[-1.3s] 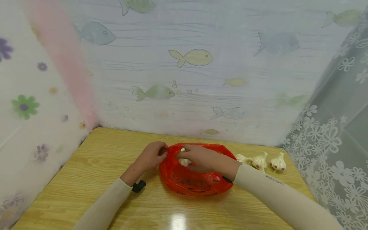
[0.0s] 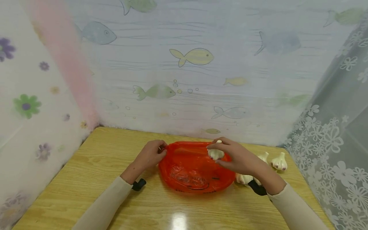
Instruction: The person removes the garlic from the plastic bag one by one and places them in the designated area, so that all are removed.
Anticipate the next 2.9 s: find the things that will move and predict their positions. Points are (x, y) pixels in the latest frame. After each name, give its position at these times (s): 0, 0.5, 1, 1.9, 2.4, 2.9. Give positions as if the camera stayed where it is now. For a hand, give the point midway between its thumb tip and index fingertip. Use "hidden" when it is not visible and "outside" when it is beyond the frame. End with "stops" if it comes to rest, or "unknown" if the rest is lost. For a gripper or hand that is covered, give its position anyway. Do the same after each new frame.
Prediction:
white garlic bulb: (216, 152) (233, 154) (250, 161) (277, 168) (283, 173) hidden
right hand: (210, 156) (227, 157) (244, 162) (270, 168) (275, 173) unknown

